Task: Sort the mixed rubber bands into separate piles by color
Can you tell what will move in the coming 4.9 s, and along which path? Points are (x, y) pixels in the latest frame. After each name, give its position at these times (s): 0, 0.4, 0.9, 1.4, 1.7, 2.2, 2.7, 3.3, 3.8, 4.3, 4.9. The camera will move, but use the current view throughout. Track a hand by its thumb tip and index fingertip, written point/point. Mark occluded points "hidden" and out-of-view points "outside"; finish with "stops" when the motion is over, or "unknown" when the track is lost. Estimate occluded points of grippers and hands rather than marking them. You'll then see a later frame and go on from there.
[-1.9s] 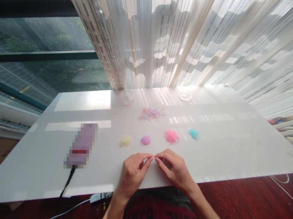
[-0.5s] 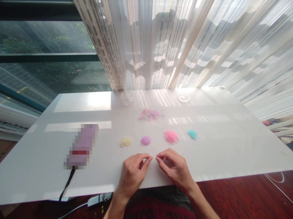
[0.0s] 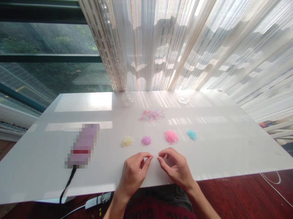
few pink rubber bands: (156, 157) (155, 158) (156, 157) (159, 154) (177, 135) (179, 136) hidden hidden hidden hidden hidden
left hand: (151, 157)/(152, 158) (151, 157)/(152, 158) (151, 157)/(151, 159) (150, 158)/(151, 158) (150, 157)/(151, 156) (150, 158)/(151, 158) (149, 158)/(151, 157) (153, 160)/(154, 163) (151, 115)/(154, 110) (149, 111)/(151, 112) (149, 115)/(150, 111)
right hand: (160, 157)/(159, 157) (158, 158)/(157, 158) (160, 156)/(158, 158) (165, 155)/(163, 157) (180, 135)/(179, 138) (182, 137)/(179, 137) (182, 139)/(176, 135) (186, 138)/(180, 136) (189, 138)/(182, 136) (187, 139)/(183, 137) (184, 140)/(180, 138)

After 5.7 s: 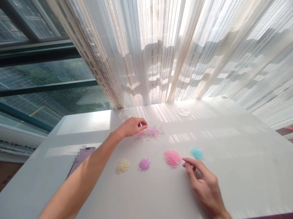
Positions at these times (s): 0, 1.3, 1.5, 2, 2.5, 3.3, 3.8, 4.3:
small bunch of mixed rubber bands: (146, 127) (152, 194) (151, 194) (151, 193) (152, 197) (152, 201) stops
left hand: (146, 127)/(145, 128) (151, 193)/(153, 191) (150, 196)/(152, 191) (149, 193)/(152, 190) (152, 195)/(154, 192) (148, 191)/(154, 187) (151, 195)/(152, 182) (152, 195)/(155, 196)
right hand: (187, 164)/(182, 162) (161, 193)/(156, 188) (159, 194)/(153, 186) (159, 192)/(155, 193) (164, 185)/(162, 188) (164, 186)/(162, 188) (163, 188)/(159, 190) (161, 193)/(157, 195)

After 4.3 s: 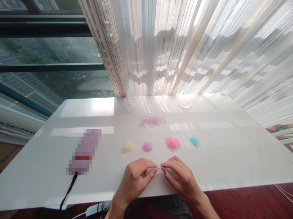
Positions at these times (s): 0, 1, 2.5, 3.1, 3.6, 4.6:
pink rubber band: (159, 167) (157, 163) (156, 165) (157, 163) (157, 163) (182, 143)
left hand: (156, 169)/(158, 170) (152, 166)/(155, 166) (154, 168)/(156, 167) (153, 166)/(154, 167) stops
right hand: (164, 167)/(161, 169) (161, 165)/(158, 166) (161, 166)/(157, 168) (162, 165)/(159, 167) (162, 164)/(159, 166) (184, 144)/(184, 147)

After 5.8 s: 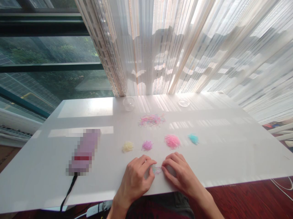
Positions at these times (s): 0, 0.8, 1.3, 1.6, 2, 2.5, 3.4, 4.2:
yellow rubber band: hidden (156, 165) (155, 164) (155, 164) (130, 151) (128, 145) hidden hidden
left hand: (149, 167)/(156, 165) (153, 166)/(155, 168) (150, 166)/(153, 165) (151, 166)/(154, 166) (128, 154)/(128, 154) (124, 147)/(126, 147) (150, 167)/(154, 167) (151, 164)/(154, 167)
right hand: (164, 166)/(163, 169) (160, 166)/(158, 168) (160, 165)/(157, 162) (161, 163)/(158, 164) (161, 163)/(159, 164) (161, 163)/(159, 166) (163, 162)/(158, 162) (158, 165)/(155, 166)

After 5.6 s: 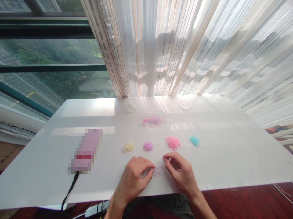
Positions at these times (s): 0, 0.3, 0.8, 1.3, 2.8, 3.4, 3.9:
few blue rubber bands: (163, 158) (165, 157) (198, 140) (199, 140) hidden hidden hidden
right hand: (165, 158)/(164, 159) (169, 159)/(167, 160) (200, 139)/(200, 140) (202, 140)/(200, 140) (160, 167)/(158, 168) stops

